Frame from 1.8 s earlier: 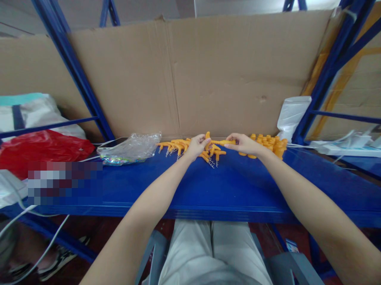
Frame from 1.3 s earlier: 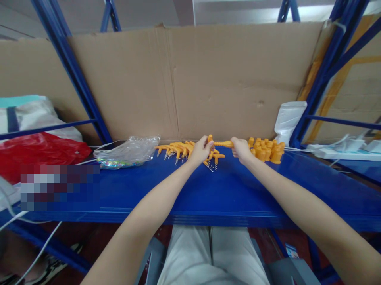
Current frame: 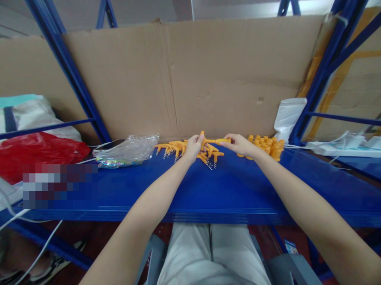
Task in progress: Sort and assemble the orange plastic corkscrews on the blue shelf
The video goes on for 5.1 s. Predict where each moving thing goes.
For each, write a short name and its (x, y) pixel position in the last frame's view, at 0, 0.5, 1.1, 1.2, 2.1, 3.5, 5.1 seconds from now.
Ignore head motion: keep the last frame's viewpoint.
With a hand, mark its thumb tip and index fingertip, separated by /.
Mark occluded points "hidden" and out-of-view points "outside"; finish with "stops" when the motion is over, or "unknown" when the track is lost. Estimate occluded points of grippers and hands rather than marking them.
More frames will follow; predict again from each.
orange T-handle corkscrew: (203, 140) (202, 140) (202, 139) (201, 139) (191, 143) (180, 142) hidden
orange bell-shaped corkscrew sleeve: (225, 141) (223, 139) (221, 141) (220, 141) (227, 143) (234, 146) (225, 152)
left hand: (205, 132)/(204, 140) (202, 132)/(204, 140) (203, 132)/(202, 138) (203, 133)/(202, 139) (195, 138)/(193, 142) (183, 143)/(181, 140) (182, 141)/(178, 136)
right hand: (219, 143)/(223, 145) (220, 143)/(221, 140) (218, 140)/(222, 142) (218, 141)/(221, 140) (228, 145)/(224, 134) (232, 146)/(230, 145) (280, 122)/(267, 136)

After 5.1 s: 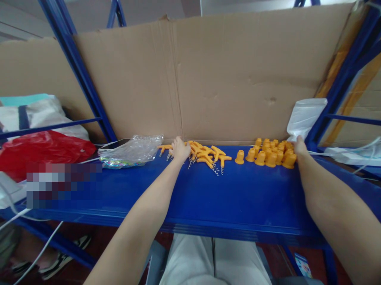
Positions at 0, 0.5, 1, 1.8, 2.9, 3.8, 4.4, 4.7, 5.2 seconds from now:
orange bell-shaped corkscrew sleeve: hidden hidden hidden (246, 163) (246, 163) (246, 163) (246, 163) (247, 153) (274, 126)
bunch of orange corkscrew sleeves: (273, 153) (263, 153) (251, 153) (244, 154) stops
left hand: (187, 143)/(183, 138) (187, 144)/(183, 138) (187, 143)/(184, 138) (189, 145)/(190, 142) (182, 136)/(182, 135) (190, 139)/(194, 138) stops
right hand: (295, 125)/(279, 140) (281, 136)/(262, 138) (267, 136)/(252, 138) unknown

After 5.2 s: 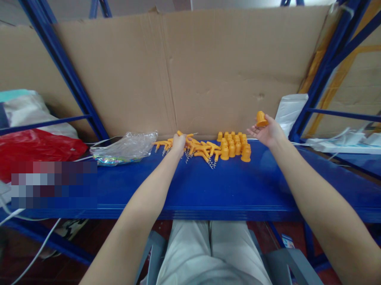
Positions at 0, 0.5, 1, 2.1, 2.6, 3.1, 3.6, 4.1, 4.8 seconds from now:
orange T-handle corkscrew: (183, 135) (184, 136) (184, 135) (195, 140) (198, 141) (196, 139) (197, 139) (197, 140) (204, 139)
orange bell-shaped corkscrew sleeve: (261, 120) (265, 125) (259, 127) (228, 139) (226, 139) (230, 137) (231, 137) (232, 137) (227, 138)
left hand: (186, 135)/(188, 134) (186, 135)/(188, 134) (186, 135)/(189, 134) (195, 141)/(195, 139) (199, 141)/(199, 139) (198, 141)/(198, 139) (198, 140)/(199, 138) (198, 140)/(200, 138) (206, 140)/(206, 139)
right hand: (263, 112)/(257, 119) (267, 119)/(266, 124) (260, 124)/(262, 125) (229, 142)/(228, 135) (227, 142)/(225, 136) (230, 140)/(229, 133) (232, 139)/(230, 133) (232, 140)/(230, 134) (227, 141)/(225, 134)

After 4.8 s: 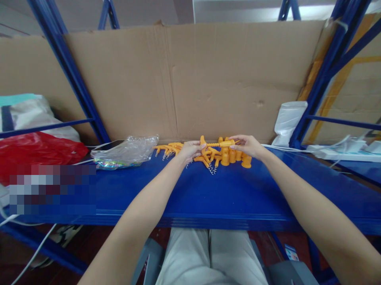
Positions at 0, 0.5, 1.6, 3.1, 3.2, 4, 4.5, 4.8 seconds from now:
right hand: (228, 147)/(226, 140) (228, 146)/(226, 140) (224, 148)/(225, 145) (224, 151)/(224, 143) (225, 150)/(225, 143) (224, 142)/(228, 153) (224, 145)/(225, 146) (225, 138)/(228, 154)

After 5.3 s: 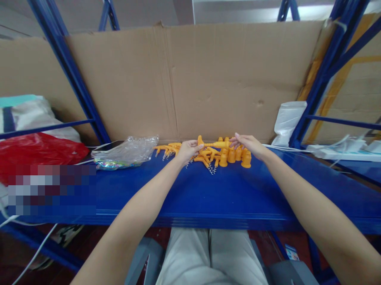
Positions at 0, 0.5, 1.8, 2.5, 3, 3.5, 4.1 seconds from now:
orange T-handle corkscrew: (202, 144) (202, 144) (202, 144) (188, 143) (188, 146) (196, 156) (194, 156)
orange bell-shaped corkscrew sleeve: (222, 144) (221, 145) (221, 146) (186, 158) (185, 160) (200, 171) (194, 172)
left hand: (206, 145)/(203, 143) (205, 145)/(203, 143) (205, 145)/(203, 144) (189, 138)/(187, 138) (189, 142)/(188, 143) (197, 155)/(197, 154) (196, 157)/(195, 156)
right hand: (232, 132)/(228, 143) (224, 148)/(224, 144) (223, 150)/(221, 144) (223, 151)/(222, 146) stops

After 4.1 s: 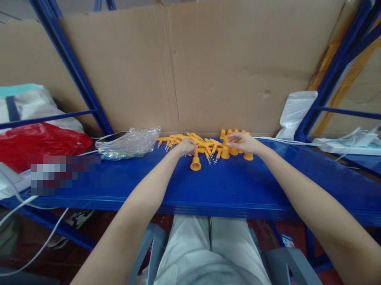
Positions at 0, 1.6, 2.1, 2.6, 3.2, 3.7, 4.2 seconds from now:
orange T-handle corkscrew: (196, 148) (193, 149) (194, 146) (194, 147) (194, 151) (196, 150) (205, 149)
orange bell-shaped corkscrew sleeve: (196, 163) (190, 162) (195, 158) (194, 160) (190, 160) (191, 160) (204, 158)
pile of orange T-handle corkscrews: (194, 143) (194, 143) (191, 139) stops
left hand: (198, 148)/(197, 148) (192, 144)/(195, 145) (193, 143)/(196, 144) (194, 144)/(194, 145) (193, 144)/(195, 147) (199, 151)/(196, 150) (210, 148)/(206, 146)
right hand: (226, 144)/(223, 139) (214, 146)/(212, 148) (203, 149)/(201, 149) (205, 136)/(200, 131) (215, 156)/(213, 153) (222, 160)/(217, 152) (226, 157)/(220, 150)

